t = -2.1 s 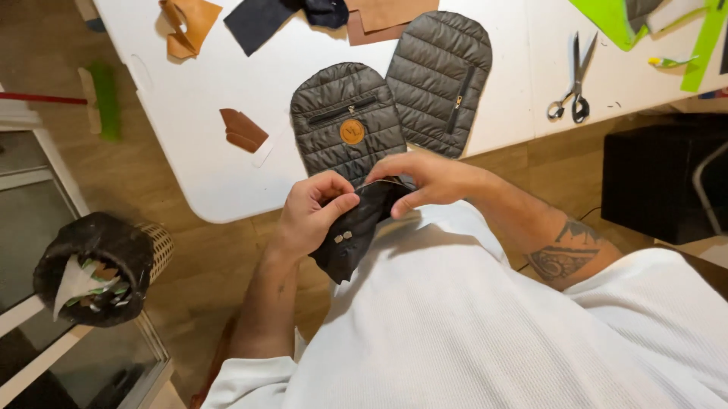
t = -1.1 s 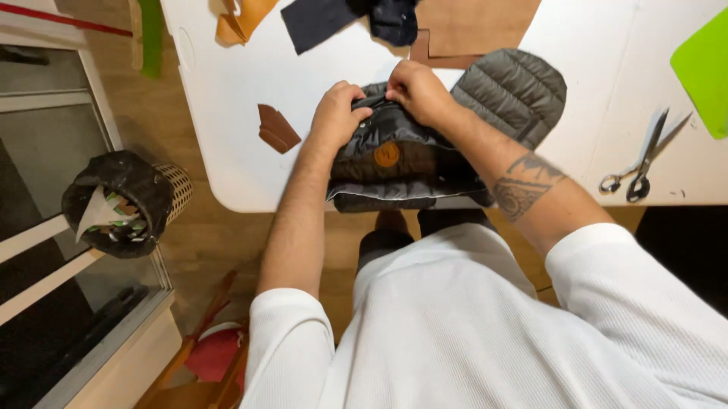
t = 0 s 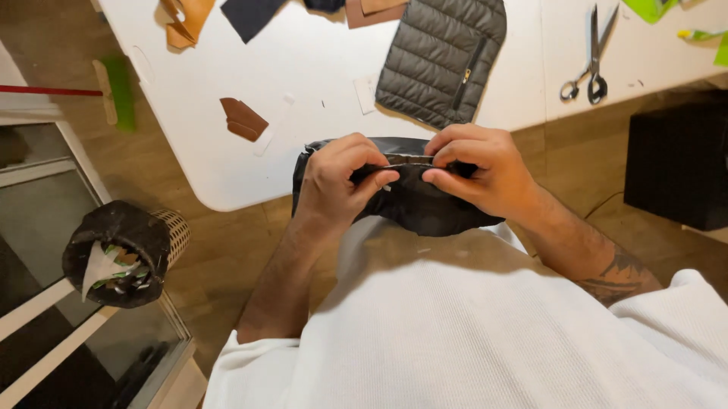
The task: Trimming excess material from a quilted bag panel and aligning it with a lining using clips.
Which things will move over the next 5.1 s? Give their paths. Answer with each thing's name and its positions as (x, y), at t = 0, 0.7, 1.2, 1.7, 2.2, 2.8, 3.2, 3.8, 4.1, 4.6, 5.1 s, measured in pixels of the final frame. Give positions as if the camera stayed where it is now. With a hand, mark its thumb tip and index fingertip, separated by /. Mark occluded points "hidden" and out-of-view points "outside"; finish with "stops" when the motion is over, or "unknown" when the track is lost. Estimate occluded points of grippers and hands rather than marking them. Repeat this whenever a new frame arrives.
black zippered fabric gusset: (412, 201) (594, 210) outside outside outside outside outside outside outside (663, 162) (519, 233)
quilted panel with round leather patch and gray lining: (392, 148) (698, 156) outside outside outside outside outside outside outside (700, 150) (496, 263)
clear glass jar: hidden hidden hidden hidden outside outside outside outside outside (607, 57) (443, 103)
bunch of colorful sewing clips: hidden hidden hidden hidden outside outside outside outside outside (579, 60) (447, 93)
left hand: (398, 168)/(386, 167) (595, 178)/(590, 165) outside outside outside outside outside outside outside (629, 161)/(614, 163) (498, 248)/(491, 248)
right hand: (426, 173)/(440, 171) (611, 176)/(623, 180) outside outside outside outside outside outside outside (565, 78)/(562, 35) (424, 110)/(417, 77)

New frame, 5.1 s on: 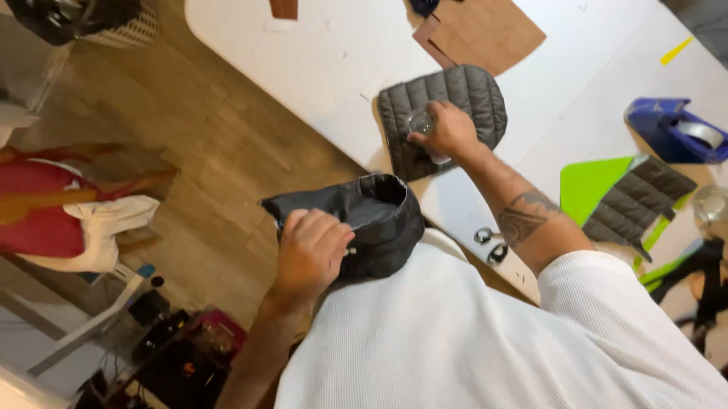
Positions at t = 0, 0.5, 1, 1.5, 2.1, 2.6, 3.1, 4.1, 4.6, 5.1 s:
black zippered fabric gusset: (378, 244) (296, 145) (248, 77) (292, 72) (280, 38) outside outside (283, 18) (279, 32) (274, 26)
quilted panel with round leather patch and gray lining: (341, 204) (263, 103) (230, 29) (272, 14) outside outside outside outside outside outside
clear glass jar: (428, 132) (403, 82) (420, 104) (532, 158) (529, 125) stops
bunch of colorful sewing clips: (436, 148) (401, 85) (390, 42) stops
purple sewing clip: hidden hidden hidden hidden hidden (397, 51) (284, 1) outside hidden hidden
left hand: (353, 237)/(349, 236) (272, 137)/(270, 141) (233, 53)/(232, 59) (265, 39)/(259, 47) outside/(256, 3) outside outside outside outside outside
right hand: (412, 142)/(431, 118) (392, 84)/(424, 87) (413, 93)/(433, 122) (531, 158)/(558, 175) (400, 88)/(405, 87) (388, 54)/(396, 52) (285, 9)/(297, 2) (314, 16)/(322, 19) (309, 16)/(324, 23) (314, 8)/(319, 18)

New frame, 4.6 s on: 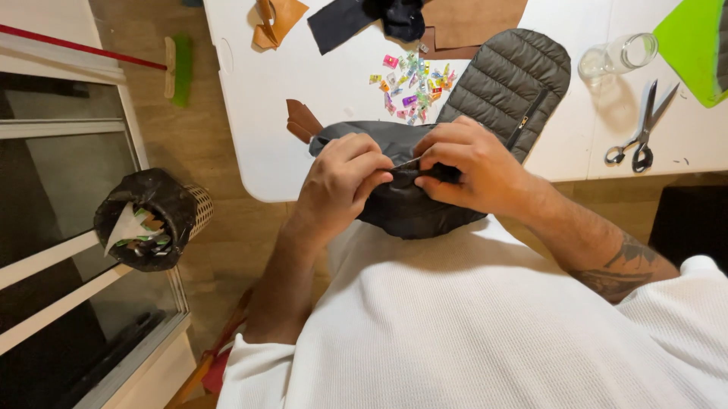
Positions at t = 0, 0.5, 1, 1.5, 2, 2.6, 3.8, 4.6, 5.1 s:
black zippered fabric gusset: (407, 208) (404, 208) (404, 204) (401, 194) (401, 181) (406, 186) (416, 202) (408, 213) (422, 206)
quilted panel with round leather patch and gray lining: (384, 137) (377, 138) (374, 137) (361, 139) (349, 129) (352, 126) (395, 128) (395, 149) (400, 132)
blue sewing clip: hidden hidden hidden hidden (390, 114) (383, 153) hidden hidden hidden
left hand: (392, 168)/(391, 168) (381, 169)/(376, 174) (386, 170)/(379, 176) (371, 170)/(364, 184) (374, 163)/(365, 174) (381, 153)/(371, 162) (392, 169)/(388, 171) (383, 186)/(382, 181) (403, 177)/(399, 169)
right hand: (416, 177)/(429, 171) (419, 171)/(425, 172) (421, 166)/(427, 162) (445, 78)/(445, 65) (399, 117)/(398, 109) (398, 153)/(399, 133) (430, 168)/(437, 165) (430, 171)/(437, 172) (434, 167)/(442, 170)

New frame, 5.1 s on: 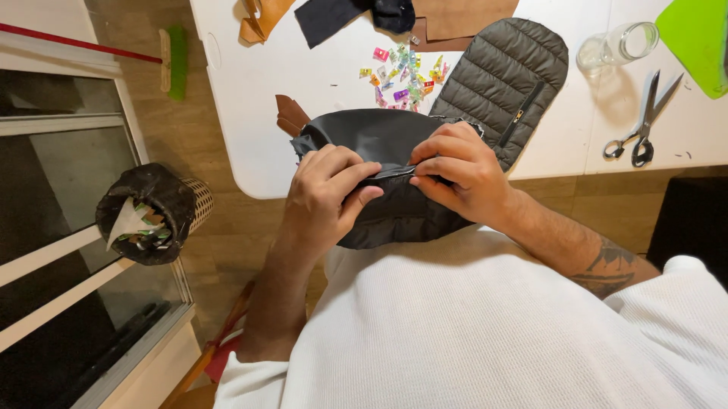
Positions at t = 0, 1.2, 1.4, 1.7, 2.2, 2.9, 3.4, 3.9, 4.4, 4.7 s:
black zippered fabric gusset: (398, 212) (393, 198) (390, 200) (410, 205) (427, 193) (440, 193) (425, 196) (419, 189) (416, 184) (410, 186)
quilted panel with round leather patch and gray lining: (375, 136) (379, 136) (381, 133) (389, 123) (392, 123) (389, 127) (383, 152) (377, 148) (374, 136) (360, 131)
purple sewing clip: hidden hidden hidden (301, 157) (304, 156) (307, 160) (291, 188) (285, 184) (279, 175) (281, 170)
blue sewing clip: hidden hidden hidden hidden (312, 166) (314, 171) (295, 195) (289, 189) (285, 181) (289, 176)
yellow sewing clip: hidden hidden hidden hidden hidden hidden hidden hidden (444, 51) (392, 153)
left hand: (378, 182)/(375, 174) (360, 169)/(362, 172) (362, 174)/(363, 178) (401, 184)/(391, 162) (406, 174)/(400, 170) (406, 179)/(397, 176) (379, 190)/(368, 192) (376, 184)/(362, 180) (377, 174)/(360, 179) (383, 172)/(372, 168)
right hand: (410, 172)/(420, 175) (419, 162)/(430, 167) (419, 162)/(429, 168) (415, 168)/(427, 173) (416, 173)/(423, 158) (429, 165)/(433, 145) (433, 70)/(437, 65) (451, 69)/(453, 64) (443, 53)/(441, 52) (387, 152)/(401, 152)

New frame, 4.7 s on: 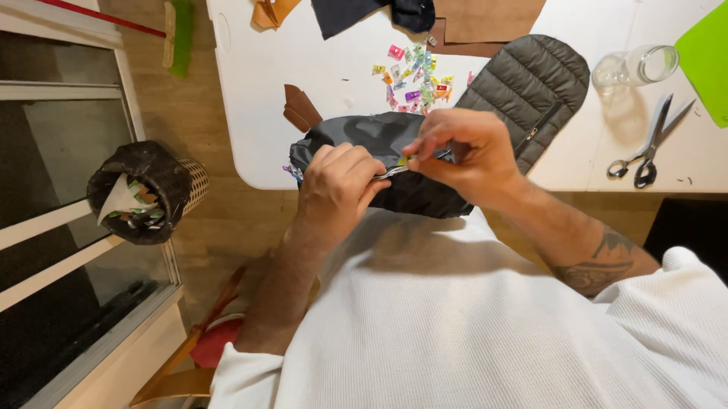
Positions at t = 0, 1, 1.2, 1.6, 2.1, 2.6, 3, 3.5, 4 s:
black zippered fabric gusset: (419, 195) (389, 203) (391, 212) (395, 191) (393, 195) (403, 216) (408, 211) (411, 208) (417, 195)
quilted panel with round leather patch and gray lining: (373, 134) (368, 148) (367, 145) (375, 137) (375, 130) (392, 153) (385, 140) (395, 148) (411, 148)
purple sewing clip: (288, 168) hidden hidden (337, 137) hidden hidden hidden hidden (443, 156)
blue sewing clip: (296, 175) hidden hidden (368, 140) hidden hidden hidden hidden (464, 157)
yellow sewing clip: (405, 161) (414, 159) hidden hidden hidden hidden hidden hidden (464, 144)
left hand: (393, 178)/(381, 174) (363, 177)/(360, 170) (381, 179)/(379, 170) (325, 153)/(327, 125) (386, 165)/(385, 149) (392, 173)/(380, 170) (395, 175)/(389, 168) (398, 173)/(392, 172) (410, 163)/(403, 165)
right hand: (399, 160)/(414, 161) (402, 173)/(403, 157) (387, 179)/(390, 170) (430, 156)/(438, 149) (411, 166)/(417, 141) (402, 180)/(408, 172) (408, 178)/(415, 174) (411, 176)/(418, 174) (448, 68)/(446, 57)

